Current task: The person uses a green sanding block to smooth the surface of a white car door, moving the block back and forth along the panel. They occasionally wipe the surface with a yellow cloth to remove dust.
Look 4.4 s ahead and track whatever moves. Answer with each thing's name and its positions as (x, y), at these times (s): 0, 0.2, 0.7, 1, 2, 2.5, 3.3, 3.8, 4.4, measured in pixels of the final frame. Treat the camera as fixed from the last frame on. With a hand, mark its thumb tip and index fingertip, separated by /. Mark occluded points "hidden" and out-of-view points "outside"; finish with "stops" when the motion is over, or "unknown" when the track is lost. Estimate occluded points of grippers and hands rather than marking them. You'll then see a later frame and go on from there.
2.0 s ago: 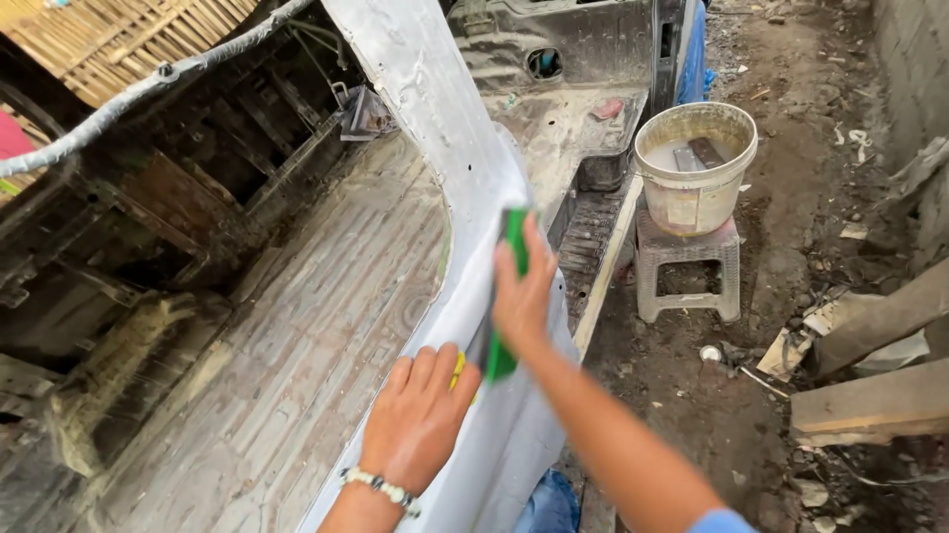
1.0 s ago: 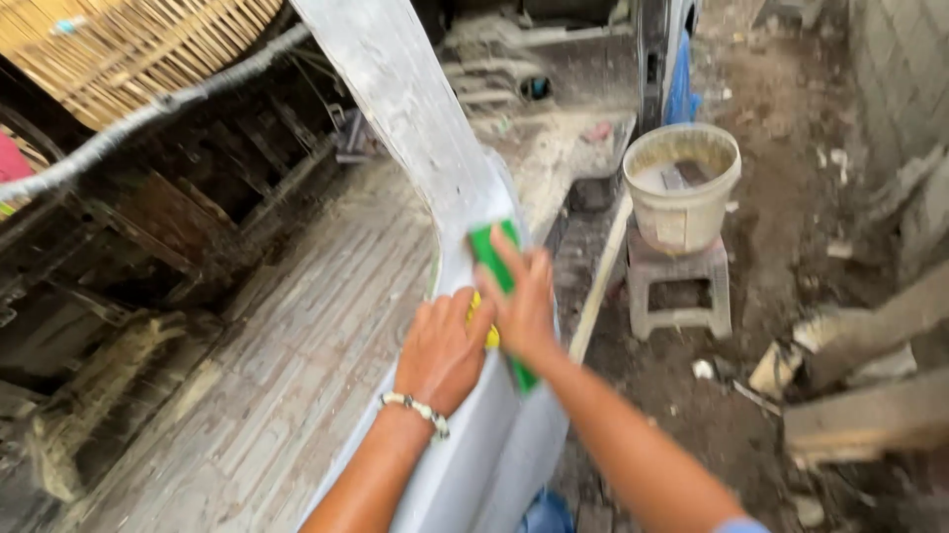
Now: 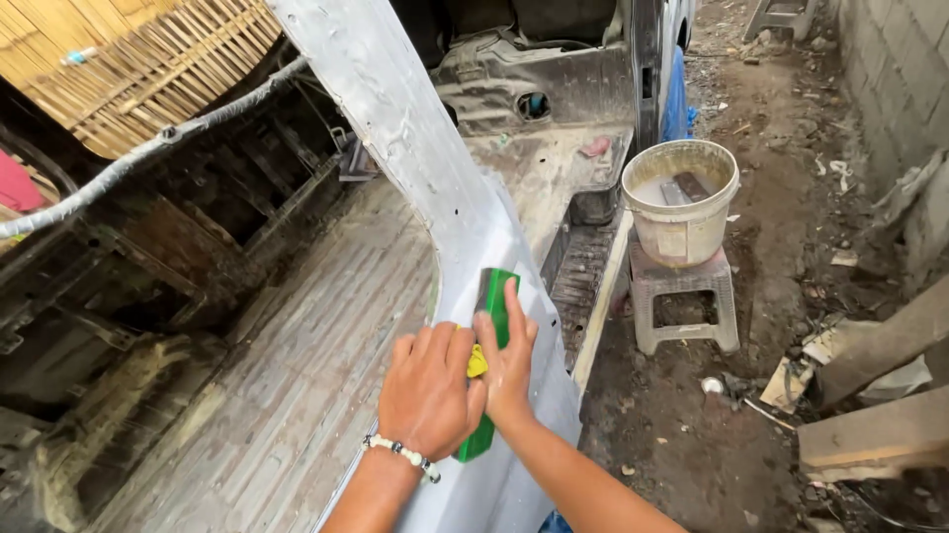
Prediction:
green sanding block with sandpaper: (486, 364) (524, 254) (514, 291) (534, 261) (550, 391) (545, 345) (522, 314) (528, 348) (529, 282)
crumpled yellow and grey cloth: (473, 361) (476, 363) (453, 389) (466, 392) (429, 369) (481, 326) (482, 359) (479, 361) (487, 361)
left hand: (477, 383)/(468, 346) (472, 391)/(466, 352) (459, 416)/(452, 364) (467, 413)/(460, 361) (490, 342)/(488, 281) (499, 347)/(490, 304) (489, 361)/(478, 320) (489, 366)/(477, 328) (494, 363)/(487, 328)
right hand: (498, 286)/(524, 260) (521, 208)/(542, 195) (511, 251)/(540, 225) (523, 227)/(552, 203) (540, 348)/(537, 313) (523, 337)/(543, 280) (497, 346)/(522, 289) (498, 373)/(511, 312) (507, 299)/(540, 251)

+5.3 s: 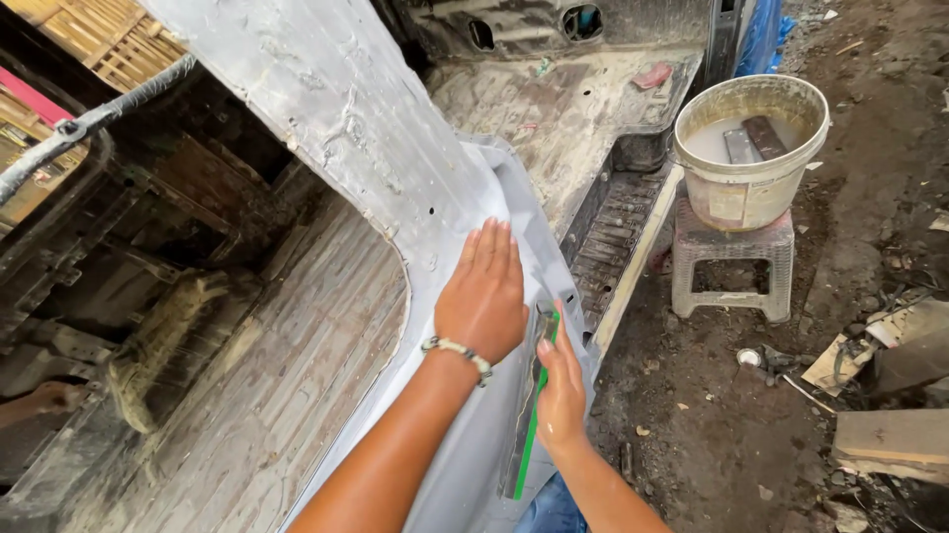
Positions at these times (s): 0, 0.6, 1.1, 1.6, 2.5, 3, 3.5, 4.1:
green sanding block with sandpaper: (529, 401) (474, 389) (479, 395) (484, 363) (506, 412) (585, 433) outside outside
crumpled yellow and grey cloth: (425, 397) (440, 392) (440, 403) (446, 402) (450, 368) (529, 225) (432, 401) outside
left hand: (510, 296)/(504, 240) (454, 417)/(446, 368) (446, 414)/(439, 374) (451, 411)/(445, 369) (463, 383)/(459, 342) (528, 240)/(525, 228) (436, 426)/(440, 382) outside
right hand: (547, 342)/(557, 303) (473, 341)/(516, 298) (475, 343)/(516, 306) (488, 320)/(531, 287) (498, 362)/(527, 313) (587, 373)/(614, 331) (502, 484)/(526, 432) outside

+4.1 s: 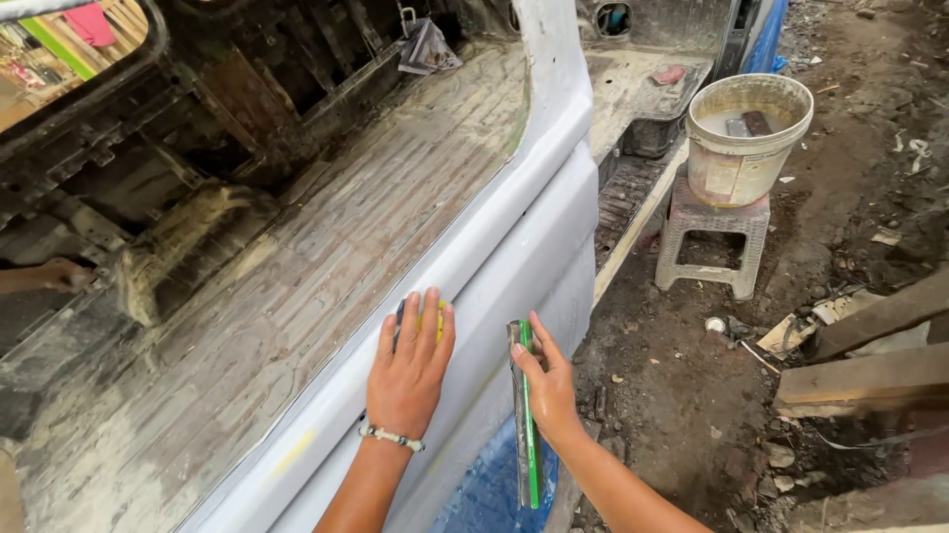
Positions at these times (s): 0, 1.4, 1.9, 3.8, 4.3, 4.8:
green sanding block with sandpaper: (525, 413) (672, 244) (674, 168) hidden (635, 221) (618, 187)
crumpled yellow and grey cloth: (430, 318) (640, 243) (645, 184) hidden hidden hidden
left hand: (430, 346)/(445, 304) (655, 231)/(643, 232) (640, 168)/(642, 169) (706, 109)/(693, 122) (645, 191)/(617, 206) (587, 180)/(564, 207)
right hand: (517, 347)/(531, 315) (665, 205)/(648, 206) (660, 142)/(656, 141) unknown

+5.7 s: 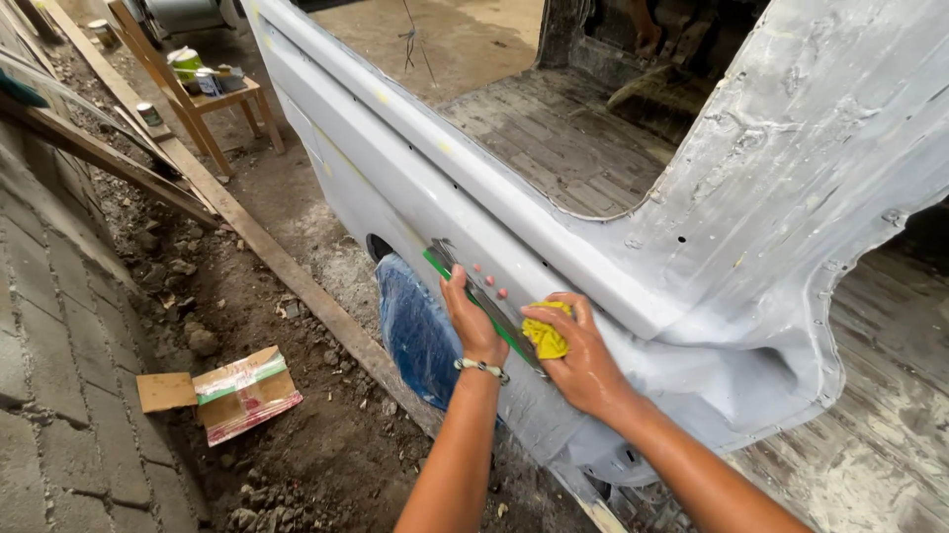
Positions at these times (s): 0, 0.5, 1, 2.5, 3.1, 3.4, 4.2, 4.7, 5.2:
green sanding block with sandpaper: (488, 309) (528, 261) (511, 257) (529, 272) (594, 342) (613, 349) (518, 269) (459, 210) (417, 163)
crumpled yellow and grey cloth: (546, 333) (610, 279) (602, 258) (629, 292) (660, 292) (662, 294) (546, 241) (470, 156) (481, 153)
left hand: (454, 270)/(461, 262) (535, 216)/(487, 195) (507, 211)/(463, 195) (522, 228)/(476, 225) (600, 303)/(540, 268) (624, 326)/(565, 283) (521, 238)/(477, 217) (464, 178)/(422, 161) (416, 134)/(380, 126)
right hand: (540, 349)/(526, 308) (620, 309)/(584, 265) (603, 282)/(582, 242) (633, 311)/(602, 274) (659, 305)/(646, 282) (654, 308)/(642, 279) (556, 259)/(530, 231) (477, 178)/(453, 141) (474, 162)/(468, 132)

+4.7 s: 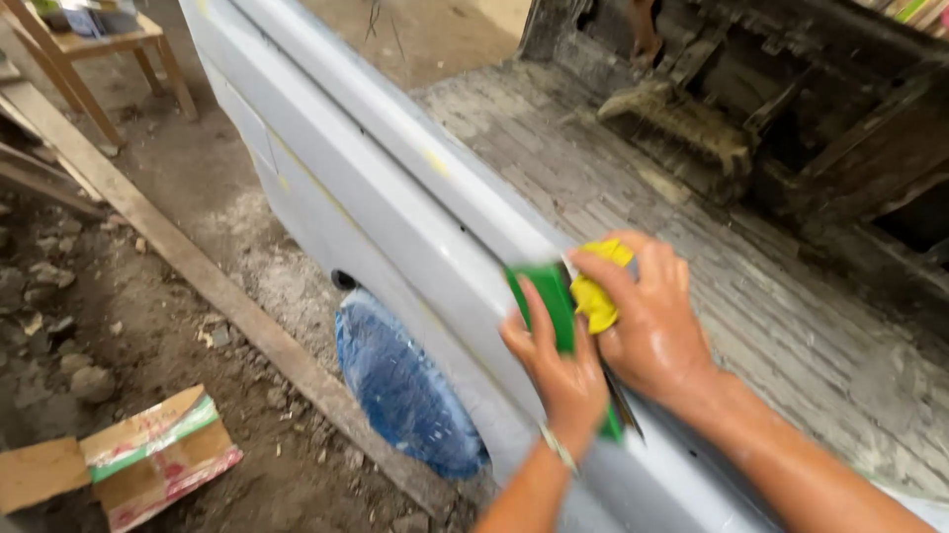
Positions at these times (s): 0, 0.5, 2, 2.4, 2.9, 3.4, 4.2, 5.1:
green sanding block with sandpaper: (566, 349) (481, 252) (585, 396) (487, 280) (478, 275) (494, 338) (450, 312) (452, 298)
crumpled yellow and grey cloth: (601, 283) (635, 293) (690, 426) (482, 226) (656, 399) (647, 396) (622, 370) (632, 373)
left hand: (569, 297)/(503, 263) (482, 211)/(425, 193) (591, 357)/(527, 317) (472, 243)/(422, 221) (503, 236)/(455, 198) (559, 321)/(537, 257) (547, 301)/(521, 241) (542, 267)/(519, 206)
right hand: (604, 312)/(579, 260) (614, 300)/(614, 257) (705, 448)/(666, 415) (489, 251)/(484, 234) (668, 422)/(625, 374) (659, 433)/(618, 367) (627, 410)/(593, 341) (634, 405)/(600, 343)

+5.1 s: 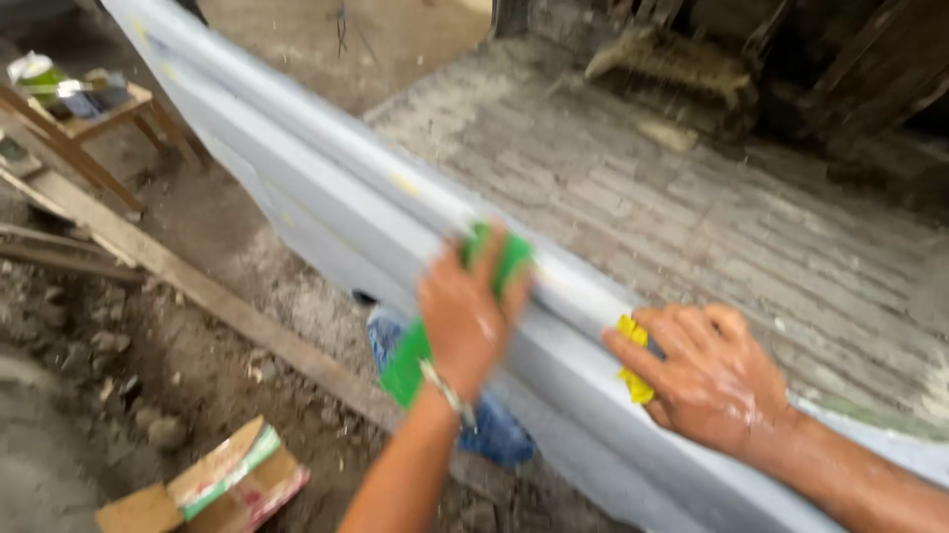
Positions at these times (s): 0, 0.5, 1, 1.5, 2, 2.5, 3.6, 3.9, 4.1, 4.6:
green sanding block with sandpaper: (455, 314) (520, 371) (487, 345) (628, 453) (574, 401) (546, 375) (546, 366) (543, 378) (545, 386) (558, 384)
crumpled yellow and grey cloth: (638, 357) (630, 361) (754, 376) (830, 446) (809, 436) (648, 396) (625, 428) (617, 420) (618, 432) (603, 447)
left hand: (536, 269)/(502, 216) (587, 324)/(556, 265) (555, 278)/(510, 241) (718, 398)/(682, 337) (605, 335)/(572, 279) (543, 340)/(528, 278) (532, 339)/(495, 268) (521, 324)/(497, 271) (515, 320)/(500, 271) (553, 323)/(512, 275)
right hand: (646, 386)/(602, 333) (641, 388)/(601, 334) (739, 397)/(721, 350) (823, 463)/(794, 426) (808, 461)/(776, 409) (661, 415)/(591, 343) (595, 451)/(572, 385) (591, 439)/(590, 391) (603, 435)/(607, 413) (620, 460)/(573, 413)

